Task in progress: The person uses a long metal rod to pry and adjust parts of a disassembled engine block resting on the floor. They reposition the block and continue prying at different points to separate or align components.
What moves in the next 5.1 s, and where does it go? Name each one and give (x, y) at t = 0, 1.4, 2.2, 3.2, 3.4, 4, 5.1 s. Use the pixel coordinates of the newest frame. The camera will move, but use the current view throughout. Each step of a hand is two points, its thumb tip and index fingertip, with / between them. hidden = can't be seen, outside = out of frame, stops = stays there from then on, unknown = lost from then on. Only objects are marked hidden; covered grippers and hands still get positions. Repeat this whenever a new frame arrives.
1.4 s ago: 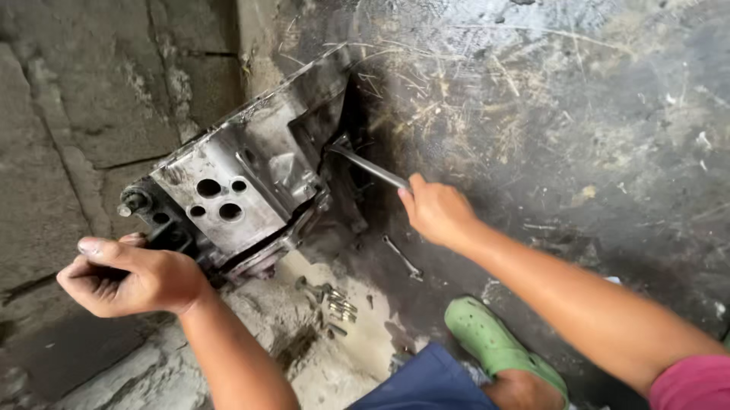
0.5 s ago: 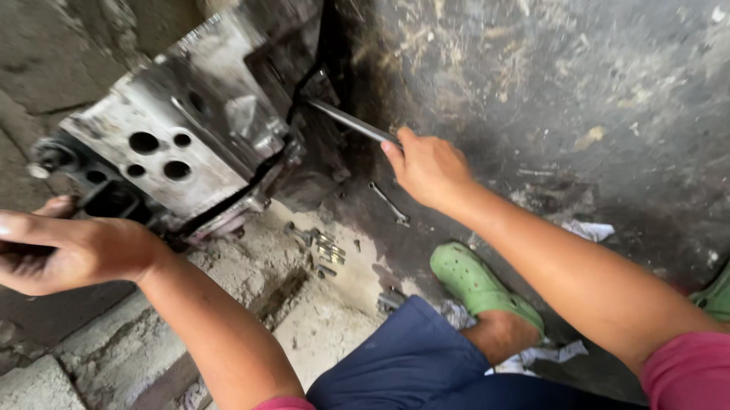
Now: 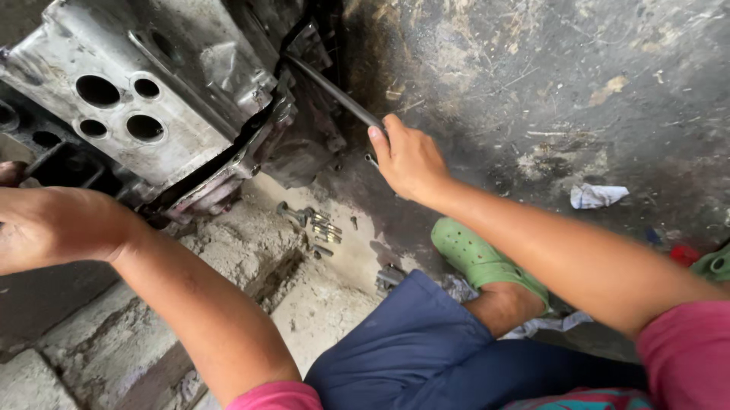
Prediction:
long metal pry bar: (356, 108) (366, 81) (420, 64) (406, 38) (409, 27) (382, 51) (375, 23)
right hand: (374, 121)/(391, 129) (383, 102)/(409, 101) (419, 86)/(441, 77) (420, 51)/(439, 47) (424, 43)/(442, 37) (394, 82)/(413, 77) (398, 34)/(417, 30)

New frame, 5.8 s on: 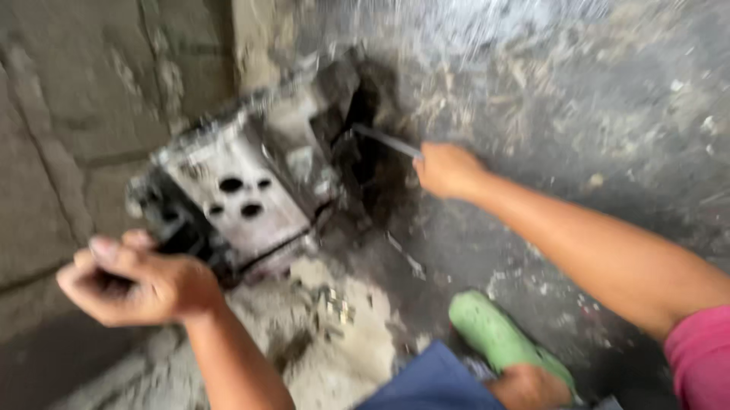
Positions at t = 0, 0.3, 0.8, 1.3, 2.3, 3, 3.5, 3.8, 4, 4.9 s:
long metal pry bar: (401, 147) (404, 149) (405, 147) (392, 175) (393, 147) (474, 204) (479, 198) (472, 133) (450, 112) (419, 136)
gray metal engine block: (271, 173) (273, 173) (265, 177) (265, 174) (265, 165) (263, 172) (261, 173) (261, 173) (260, 173) (255, 174)
left hand: (98, 248)/(119, 263) (87, 239)/(105, 255) (81, 248)/(104, 261) (82, 248)/(110, 262) (90, 221)/(115, 237) (101, 223)/(127, 240) (106, 218)/(132, 236) (107, 215)/(133, 234) (109, 216)/(135, 236) (104, 223)/(130, 239)
right hand: (412, 160)/(427, 159) (415, 129)/(436, 128) (418, 160)/(434, 163) (403, 177)/(418, 185) (409, 152)/(426, 167) (418, 175)/(411, 185) (481, 202)/(487, 221) (504, 147)/(507, 132) (494, 117)/(496, 100) (447, 156)/(447, 140)

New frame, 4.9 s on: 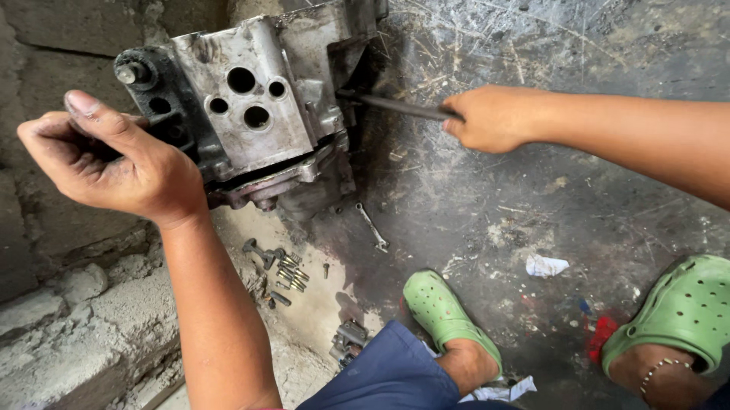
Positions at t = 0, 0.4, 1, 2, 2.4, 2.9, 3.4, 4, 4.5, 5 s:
long metal pry bar: (424, 112) (460, 142) (448, 164) (457, 181) (441, 214) (451, 212) (450, 220) (450, 205) (445, 214) (488, 205)
gray metal engine block: (262, 100) (266, 102) (269, 114) (277, 136) (275, 139) (277, 135) (288, 124) (281, 128) (282, 131) (266, 182)
left hand: (75, 105)/(99, 136) (70, 107)/(96, 136) (71, 126)/(95, 151) (100, 128)/(110, 148) (94, 136)/(111, 156) (175, 213)/(124, 160) (201, 192)/(154, 163) (220, 163)/(128, 90) (207, 147)/(133, 84) (130, 147)/(131, 159)
right hand: (448, 137)/(448, 124) (467, 168)/(456, 132) (486, 182)/(463, 147) (479, 237)/(468, 200) (464, 246)/(455, 214) (472, 244)/(468, 234) (473, 251)/(470, 237) (480, 247)/(474, 229) (486, 257)/(479, 229) (493, 259)/(485, 227)

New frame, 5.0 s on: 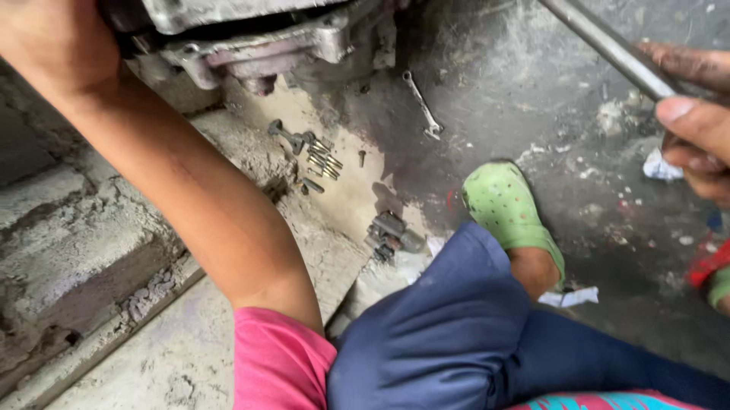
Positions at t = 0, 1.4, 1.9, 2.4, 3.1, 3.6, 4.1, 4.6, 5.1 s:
long metal pry bar: (622, 55) outside outside outside outside outside outside outside outside
gray metal engine block: (274, 28) outside (277, 31) outside outside outside outside outside outside
left hand: outside outside (127, 36)/(39, 14) unknown
right hand: (606, 145)/(602, 94) outside unknown

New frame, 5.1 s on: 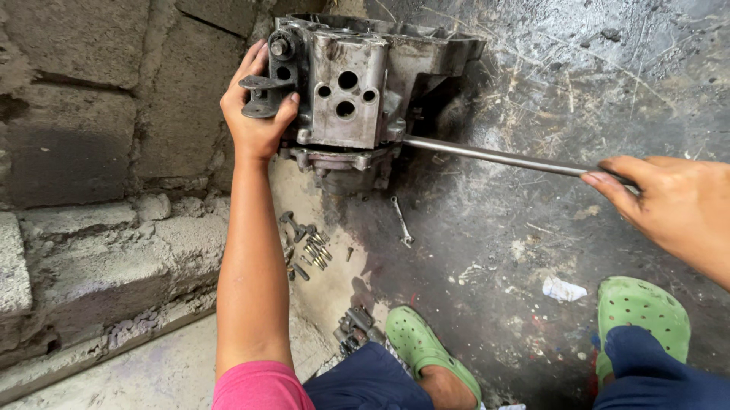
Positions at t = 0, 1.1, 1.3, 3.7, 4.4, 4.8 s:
long metal pry bar: (536, 163) (518, 147) (523, 139) (514, 104) (539, 107) (528, 132)
gray metal engine block: (356, 98) (351, 120) hidden (359, 106) (352, 83) (351, 87)
left hand: (294, 98)/(267, 47) (291, 99)/(264, 80) unknown
right hand: (592, 173)/(612, 164) (587, 155)/(600, 160) (569, 147)/(585, 144) (555, 127)/(574, 111) (570, 114)/(604, 99) (569, 141)/(606, 137)

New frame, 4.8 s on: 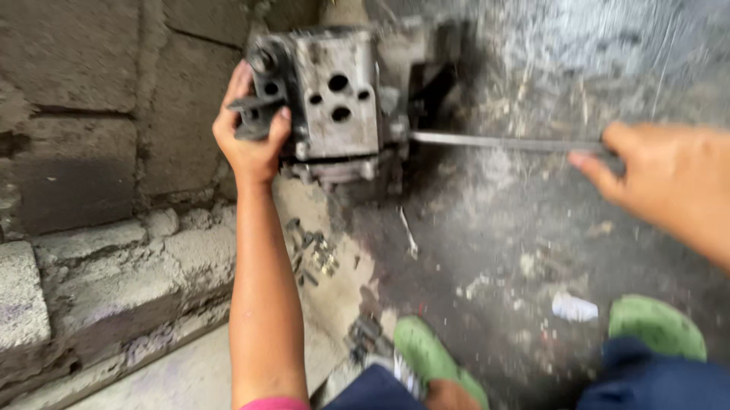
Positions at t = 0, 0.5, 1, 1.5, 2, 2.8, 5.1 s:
long metal pry bar: (536, 145) (529, 170) (546, 146) (541, 116) (539, 123) (559, 142) hidden
gray metal engine block: (348, 105) (351, 120) (358, 115) (356, 108) (357, 111) (356, 110) (353, 121)
left hand: (284, 111)/(251, 69) (286, 118)/(259, 85) (289, 118)/(260, 71) (288, 113)/(257, 69) (289, 118)/(257, 74) (289, 122)/(256, 76) (285, 123)/(262, 96)
right hand: (581, 156)/(621, 151) (589, 188)/(628, 194) (594, 155)/(633, 150) (587, 118)/(619, 115) (575, 132)/(611, 123) (592, 165)/(621, 164) unknown

